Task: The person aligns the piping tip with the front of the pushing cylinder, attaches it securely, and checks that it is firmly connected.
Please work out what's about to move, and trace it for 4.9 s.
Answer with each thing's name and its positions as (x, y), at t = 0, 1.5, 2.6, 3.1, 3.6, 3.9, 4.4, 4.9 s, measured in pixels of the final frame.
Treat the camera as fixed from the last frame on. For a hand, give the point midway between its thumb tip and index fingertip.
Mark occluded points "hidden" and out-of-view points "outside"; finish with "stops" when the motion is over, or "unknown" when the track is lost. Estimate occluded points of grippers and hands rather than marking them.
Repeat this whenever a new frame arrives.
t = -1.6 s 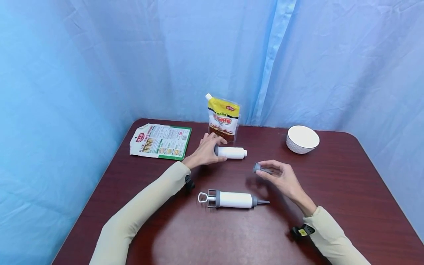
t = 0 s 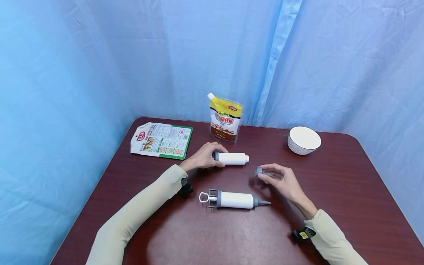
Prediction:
white pushing cylinder with gray collar: (232, 158) (236, 171) stops
left hand: (229, 159) (234, 171) (236, 172) stops

